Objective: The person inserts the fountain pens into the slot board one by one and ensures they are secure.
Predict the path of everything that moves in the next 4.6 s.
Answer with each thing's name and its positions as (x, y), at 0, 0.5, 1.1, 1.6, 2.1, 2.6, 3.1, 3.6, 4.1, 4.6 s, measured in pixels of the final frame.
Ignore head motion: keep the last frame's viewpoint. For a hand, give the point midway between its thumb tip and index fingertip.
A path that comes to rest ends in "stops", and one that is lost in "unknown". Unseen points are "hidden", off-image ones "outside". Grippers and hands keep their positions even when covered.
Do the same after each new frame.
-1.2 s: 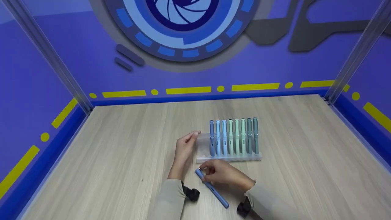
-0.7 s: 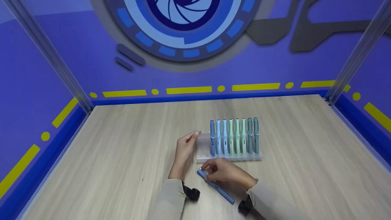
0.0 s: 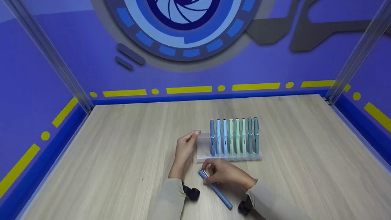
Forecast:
blue fountain pen: (216, 189) (215, 189) (215, 187) (218, 181) (218, 175) (217, 168) (213, 156) (211, 147) (210, 139) (209, 140)
right hand: (206, 178) (205, 177) (207, 171) (207, 166) (209, 160) (211, 152) (210, 142) (212, 133) stops

